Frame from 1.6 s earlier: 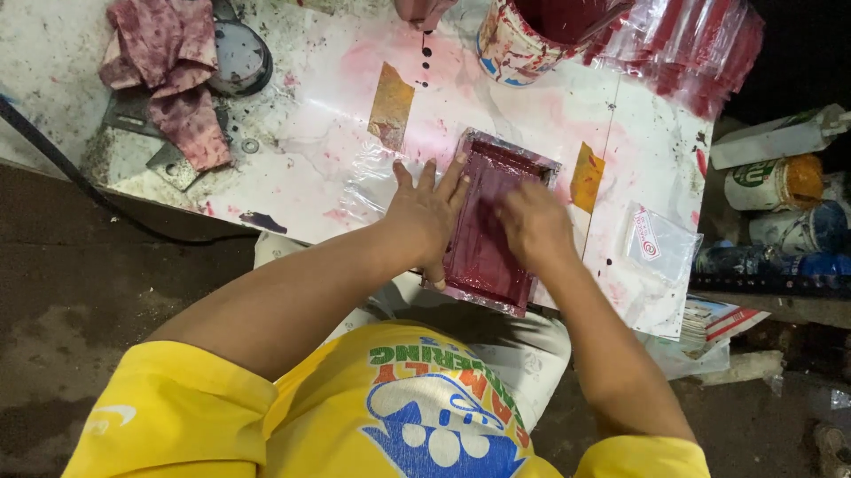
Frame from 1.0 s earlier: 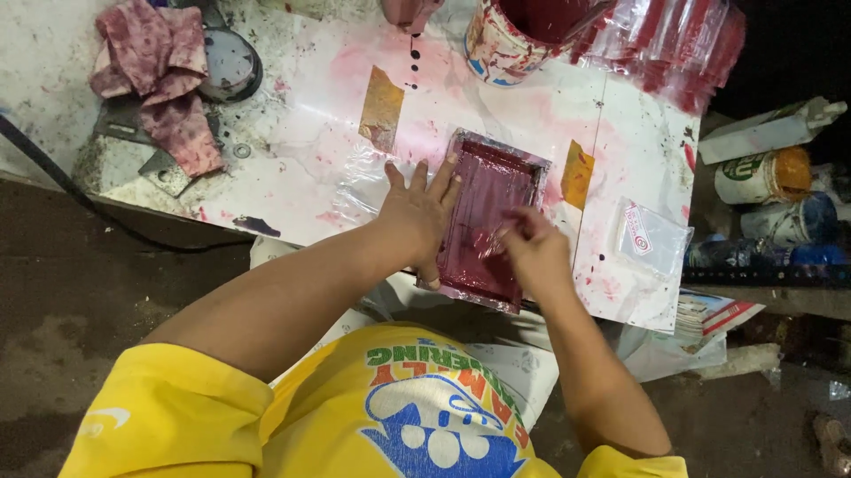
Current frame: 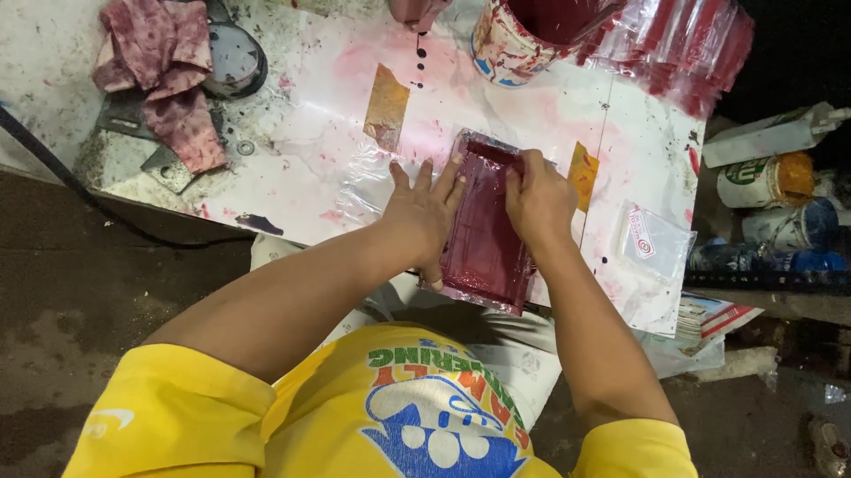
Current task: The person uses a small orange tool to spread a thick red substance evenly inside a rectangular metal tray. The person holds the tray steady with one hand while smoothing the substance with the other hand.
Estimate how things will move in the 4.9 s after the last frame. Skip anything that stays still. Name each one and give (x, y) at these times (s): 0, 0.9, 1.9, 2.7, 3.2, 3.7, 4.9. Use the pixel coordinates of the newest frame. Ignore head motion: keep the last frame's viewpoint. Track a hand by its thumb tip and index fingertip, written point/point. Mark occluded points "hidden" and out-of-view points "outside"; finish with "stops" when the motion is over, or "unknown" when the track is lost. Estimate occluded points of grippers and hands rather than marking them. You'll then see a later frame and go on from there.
small red-coated squeegee: (513, 170) (499, 220) (505, 187) (517, 168) (505, 164) (492, 279) (516, 166)
right hand: (513, 173)/(521, 162) (501, 222)/(508, 227) (509, 183)/(517, 172) (519, 169)/(527, 157) (508, 166)/(513, 168) (488, 279)/(494, 282) (519, 172)/(521, 154)

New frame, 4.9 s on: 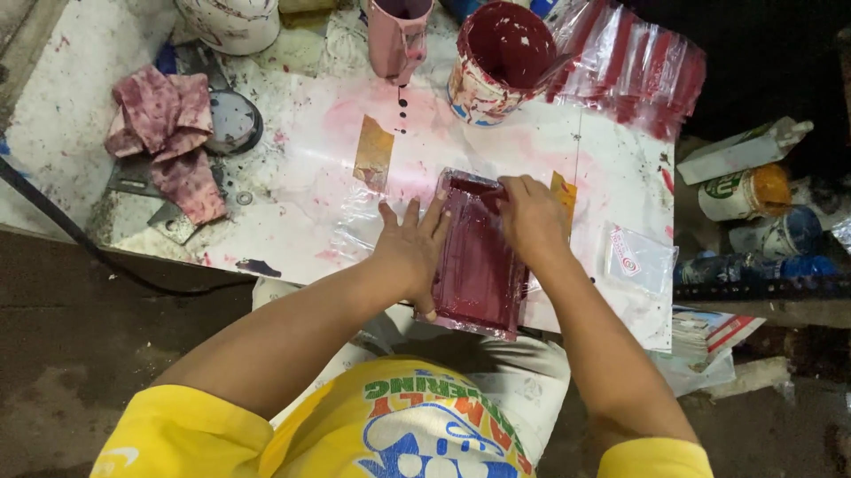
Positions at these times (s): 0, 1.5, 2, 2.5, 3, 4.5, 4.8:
small red-coated squeegee: (499, 197) (501, 225) (496, 217) (486, 199) (463, 264) (471, 201) (461, 189)
right hand: (502, 202)/(502, 185) (510, 220)/(513, 211) (494, 217)/(501, 214) (492, 203)/(492, 186) (470, 269)/(478, 275) (476, 203)/(480, 190) (464, 195)/(467, 190)

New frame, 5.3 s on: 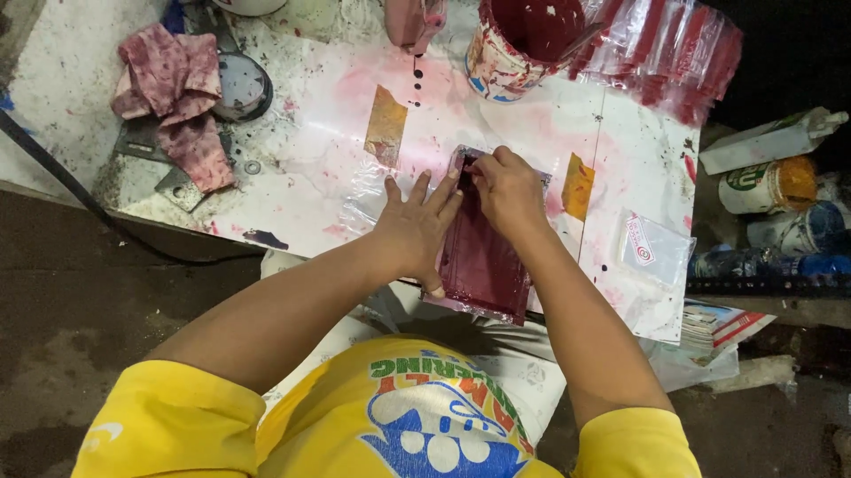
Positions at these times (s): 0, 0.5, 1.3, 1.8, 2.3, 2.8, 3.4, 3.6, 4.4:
small red-coated squeegee: (473, 170) (472, 172) (465, 280) (513, 206) (509, 204) (512, 185) (499, 185) (502, 181) (510, 224)
right hand: (476, 175)/(478, 173) (476, 176)/(479, 177) (460, 291)/(471, 293) (519, 199)/(525, 190) (504, 207)/(516, 200) (516, 189)/(520, 173) (501, 186)/(502, 183) (506, 182)/(504, 179) (521, 213)/(527, 214)

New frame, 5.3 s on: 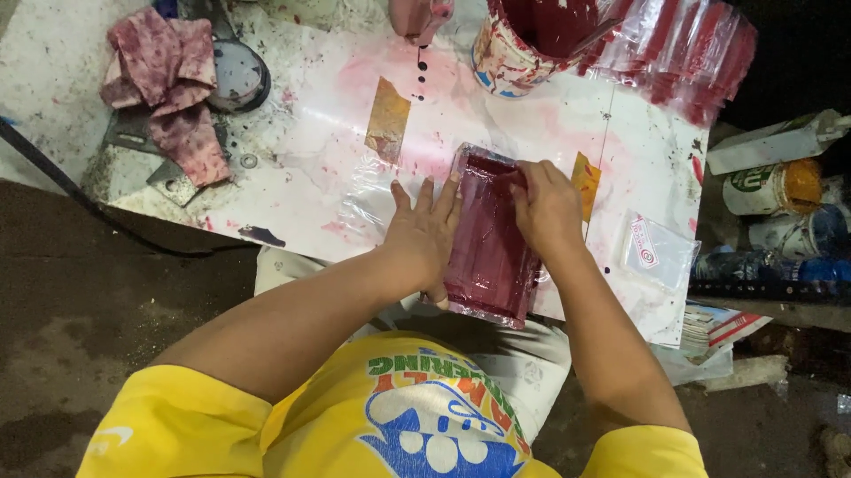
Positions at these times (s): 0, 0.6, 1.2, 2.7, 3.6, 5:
small red-coated squeegee: (509, 185) (480, 168) (480, 273) (519, 231) (511, 196) (484, 296)
right hand: (515, 187)/(518, 169) (482, 166)/(488, 172) (483, 276)/(489, 276) (527, 229)/(529, 216) (513, 194)/(520, 187) (487, 301)/(489, 305)

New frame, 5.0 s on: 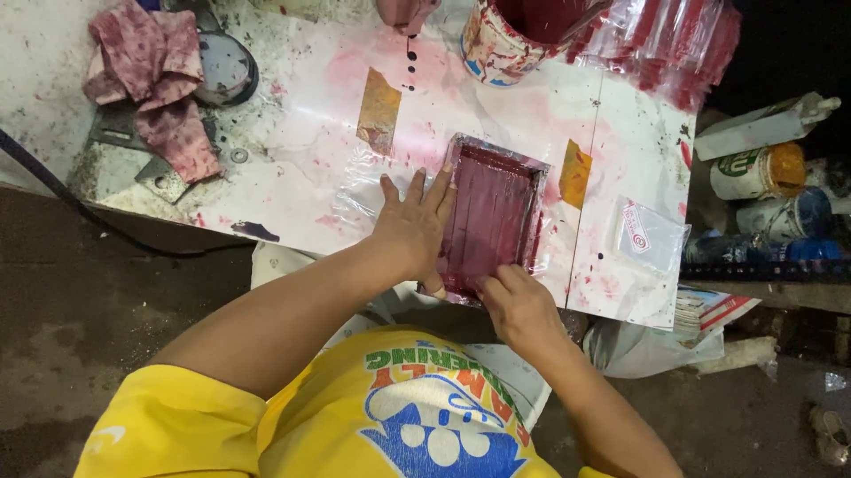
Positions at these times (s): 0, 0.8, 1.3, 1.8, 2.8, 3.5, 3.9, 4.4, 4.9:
small red-coated squeegee: (479, 283) (503, 190) (505, 171) (506, 163) (501, 254) (506, 181) (506, 176) (493, 158) (473, 287)
right hand: (482, 288)/(484, 292) (508, 185)/(516, 177) (506, 174)/(513, 166) (512, 164)/(514, 158) (504, 250)/(507, 236) (506, 182)/(514, 175) (506, 179)/(511, 170) (497, 158)/(498, 155) (475, 294)/(474, 291)

